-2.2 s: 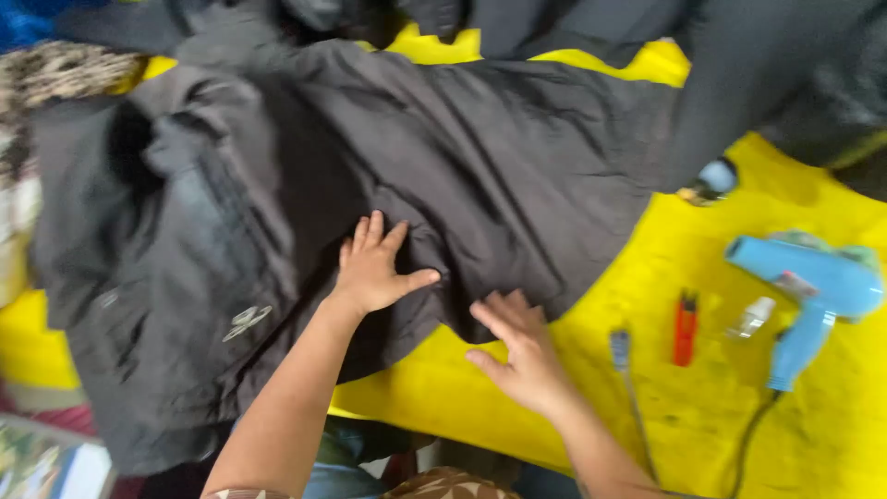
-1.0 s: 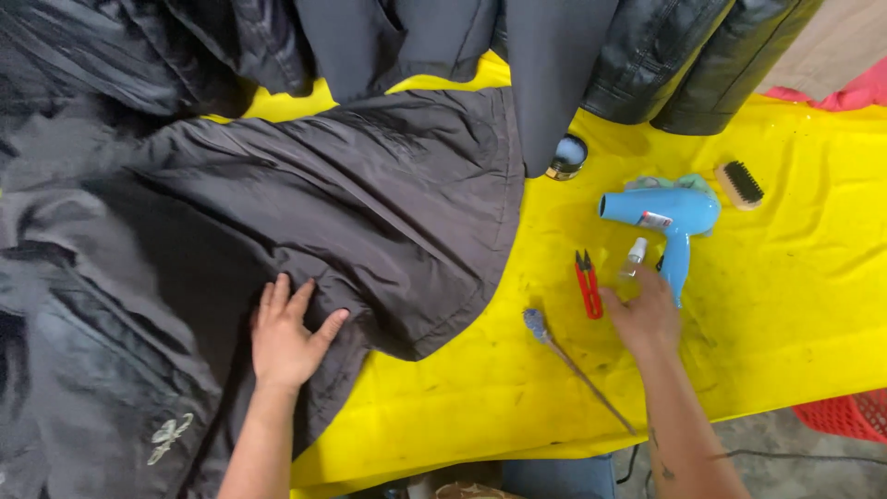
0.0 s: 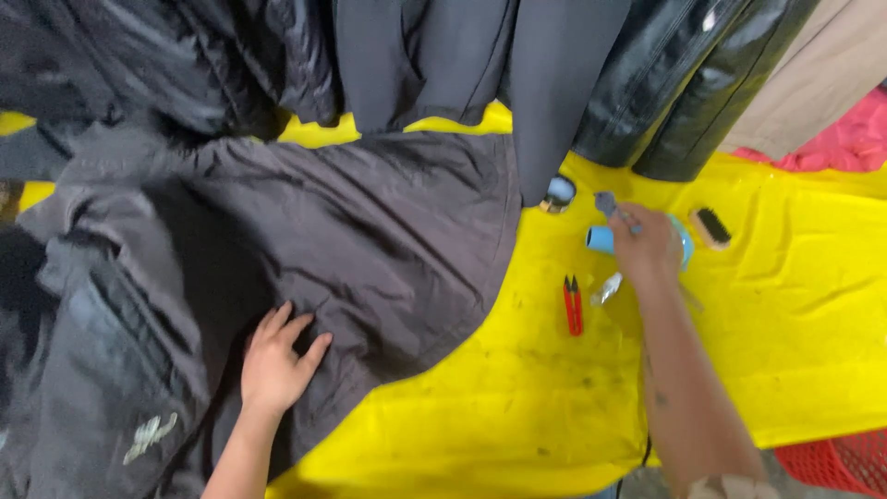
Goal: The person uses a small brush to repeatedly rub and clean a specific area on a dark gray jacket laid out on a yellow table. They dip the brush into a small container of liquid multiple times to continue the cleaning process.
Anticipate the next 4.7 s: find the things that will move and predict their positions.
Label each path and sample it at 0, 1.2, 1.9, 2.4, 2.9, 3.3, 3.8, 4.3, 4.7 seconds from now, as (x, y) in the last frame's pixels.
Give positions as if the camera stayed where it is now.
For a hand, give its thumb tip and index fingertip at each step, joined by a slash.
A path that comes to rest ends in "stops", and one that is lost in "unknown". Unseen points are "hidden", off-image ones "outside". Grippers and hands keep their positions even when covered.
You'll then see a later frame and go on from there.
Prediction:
small thin-handled brush with blue-gray head: (646, 243) (599, 192) (554, 291) (468, 356) (455, 370) (482, 350) (487, 366) (460, 359) (478, 336)
dark gray jacket: (229, 305) (229, 305) (262, 279) (242, 298) (247, 301) (253, 294) (248, 295) (254, 294) (255, 294)
left hand: (328, 338)/(311, 317) (327, 339)/(304, 312) (441, 298)/(414, 259) (348, 374)/(350, 347) (367, 352)/(363, 322) (376, 342)/(371, 311) (372, 343)/(368, 318) (391, 376)/(393, 325) (396, 369)/(402, 328)
right hand: (615, 216)/(619, 209) (554, 196)/(551, 189) (527, 271)/(519, 260) (432, 356)/(420, 326) (425, 371)/(406, 354) (436, 339)/(428, 323) (446, 361)/(438, 344) (416, 351)/(402, 337) (418, 330)/(415, 325)

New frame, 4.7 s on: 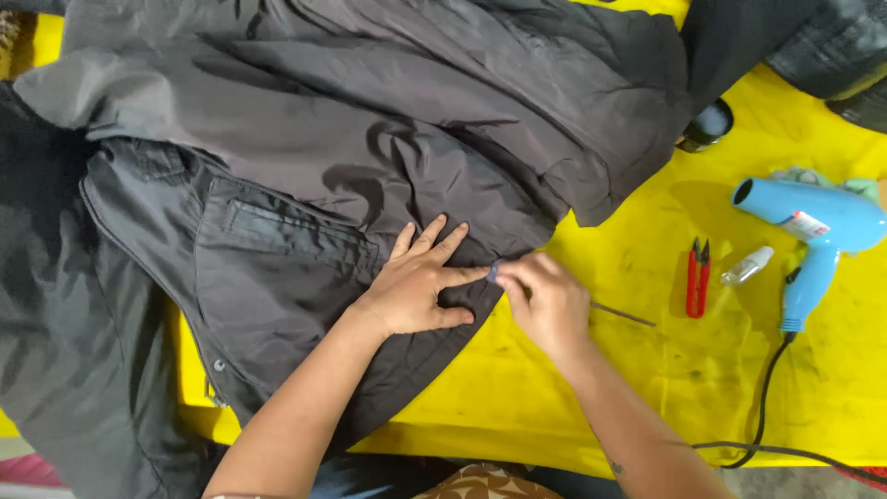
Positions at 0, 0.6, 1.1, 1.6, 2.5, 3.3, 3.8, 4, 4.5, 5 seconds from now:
small thin-handled brush with blue-gray head: (570, 297) (552, 313) (551, 322) (553, 315) (551, 315) (556, 342) (564, 325) (567, 306) (557, 308) (554, 306)
dark gray jacket: (312, 201) (306, 204) (352, 172) (367, 180) (354, 181) (302, 199) (343, 191) (343, 194) (312, 198) (307, 201)
left hand: (472, 321)/(483, 273) (476, 329)/(487, 267) (472, 326)/(488, 266) (472, 330)/(486, 262) (478, 334)/(489, 261) (480, 347)/(487, 260) stops
right hand: (502, 278)/(498, 272) (494, 298)/(494, 285) (482, 315)/(488, 303) (483, 303)/(487, 294) (482, 304)/(485, 297) (485, 335)/(483, 323) (494, 321)/(495, 308) (500, 292)/(502, 280) (489, 300)/(490, 288) (485, 300)/(486, 288)

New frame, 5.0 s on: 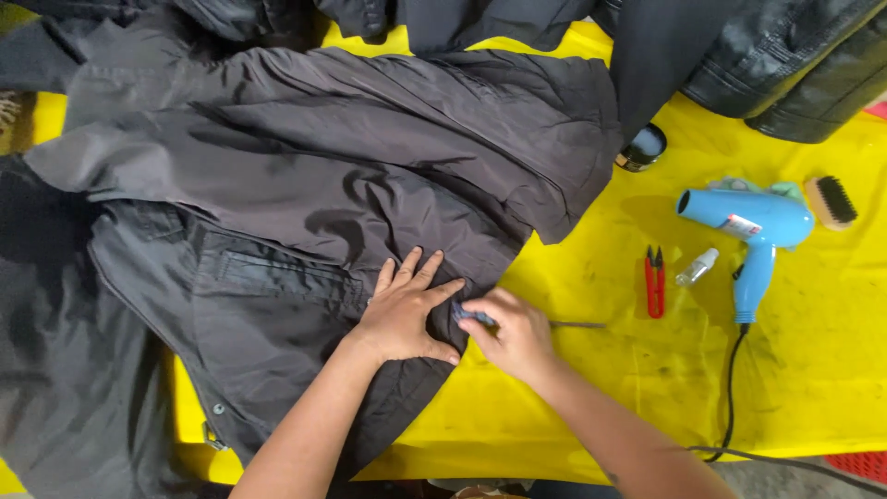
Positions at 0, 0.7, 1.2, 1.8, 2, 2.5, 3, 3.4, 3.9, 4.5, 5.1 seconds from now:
small thin-handled brush with blue-gray head: (527, 320) (532, 327) (524, 325) (525, 314) (513, 328) (543, 324) (763, 209) (738, 145) (718, 140) (715, 145) (727, 149)
left hand: (461, 364)/(462, 281) (464, 368)/(462, 282) (460, 364)/(464, 280) (463, 366)/(462, 281) (461, 366)/(463, 280) (472, 353)/(463, 285) (475, 335)/(462, 291) (652, 262)/(655, 221) (665, 166)/(619, 121) (663, 161)/(625, 132) (659, 167)/(617, 123)
right hand: (463, 321)/(463, 309) (473, 344)/(471, 331) (464, 344)/(465, 334) (462, 317)/(466, 304) (450, 344)/(455, 338) (478, 326)/(484, 310) (739, 180)/(757, 170) (675, 116)/(679, 116) (656, 132)/(655, 126) (655, 135)/(652, 130) (674, 127)/(672, 120)

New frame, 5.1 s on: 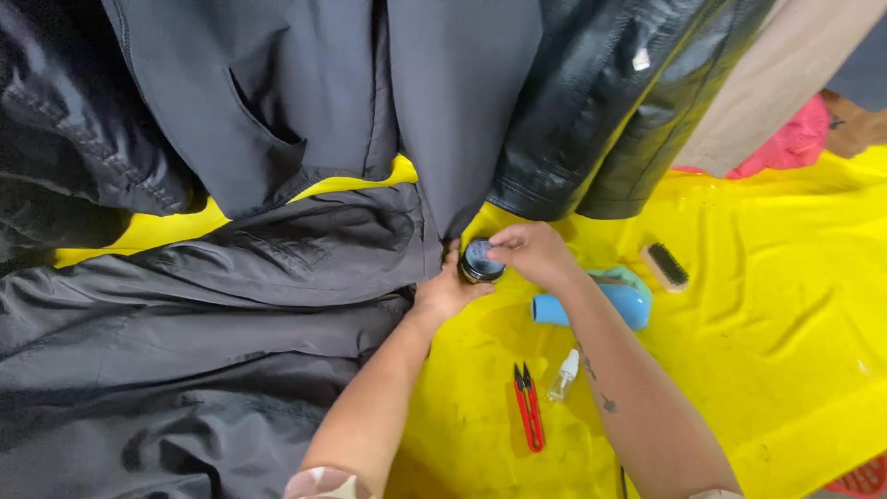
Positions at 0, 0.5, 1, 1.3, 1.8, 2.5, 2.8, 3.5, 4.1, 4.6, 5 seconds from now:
small thin-handled brush with blue-gray head: (543, 263) (552, 379) outside outside outside outside outside outside outside outside outside
dark gray jacket: (187, 374) (186, 412) outside outside outside (141, 430) (81, 491) outside outside outside outside
left hand: (495, 286)/(452, 243) (395, 435)/(401, 401) outside (328, 489)/(321, 439) (323, 474)/(323, 434) (323, 470)/(324, 428) (325, 477)/(325, 439) (311, 467)/(315, 446) (313, 468)/(317, 447) (314, 472)/(317, 451) (311, 477)/(317, 455)
right hand: (490, 253)/(491, 242) (496, 366)/(490, 331) outside/(381, 477) outside/(370, 496) outside outside outside outside outside/(348, 482) outside outside

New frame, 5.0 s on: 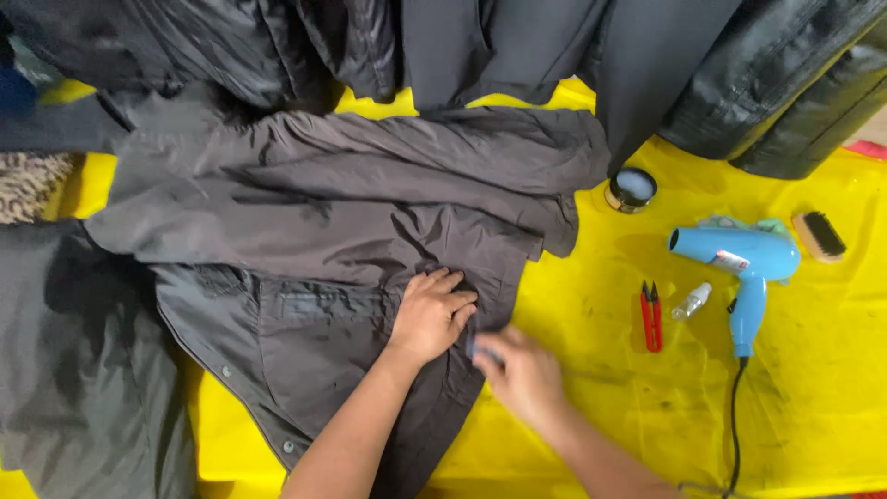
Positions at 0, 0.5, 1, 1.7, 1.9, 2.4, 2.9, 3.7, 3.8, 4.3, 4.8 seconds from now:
small thin-handled brush with blue-gray head: (541, 367) (545, 375) (544, 372) (555, 360) (547, 368) (553, 353) (553, 355) (547, 365) (551, 356) (551, 362) (549, 370)
right hand: (476, 357)/(477, 342) (478, 371)/(478, 356) (476, 377)/(474, 362) (484, 355)/(486, 341) (480, 374)/(476, 357) (484, 351)/(484, 337) (487, 349)/(489, 333) (481, 365)/(481, 349) (486, 346)/(489, 331) (484, 352)/(486, 337) (479, 367)/(480, 352)

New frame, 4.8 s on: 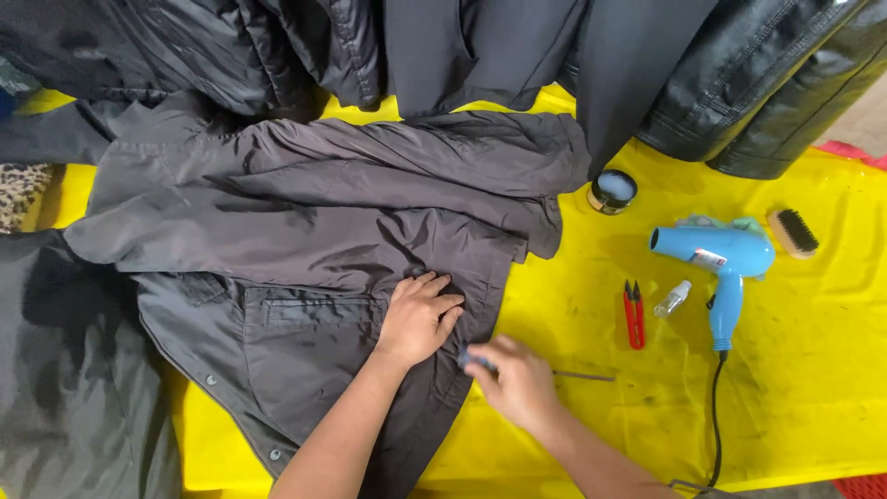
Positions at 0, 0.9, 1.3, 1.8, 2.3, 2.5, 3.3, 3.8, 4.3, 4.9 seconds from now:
small thin-handled brush with blue-gray head: (535, 369) (532, 367) (540, 359) (540, 367) (540, 364) (538, 347) (540, 343) (542, 361) (534, 373) (542, 351)
right hand: (467, 368)/(467, 353) (464, 364)/(463, 348) (476, 354)/(475, 338) (475, 368)/(475, 352) (470, 368)/(469, 353) (473, 336)/(478, 323) (476, 334)/(479, 321) (474, 356)/(475, 343) (467, 375)/(464, 362) (478, 347)/(478, 331)

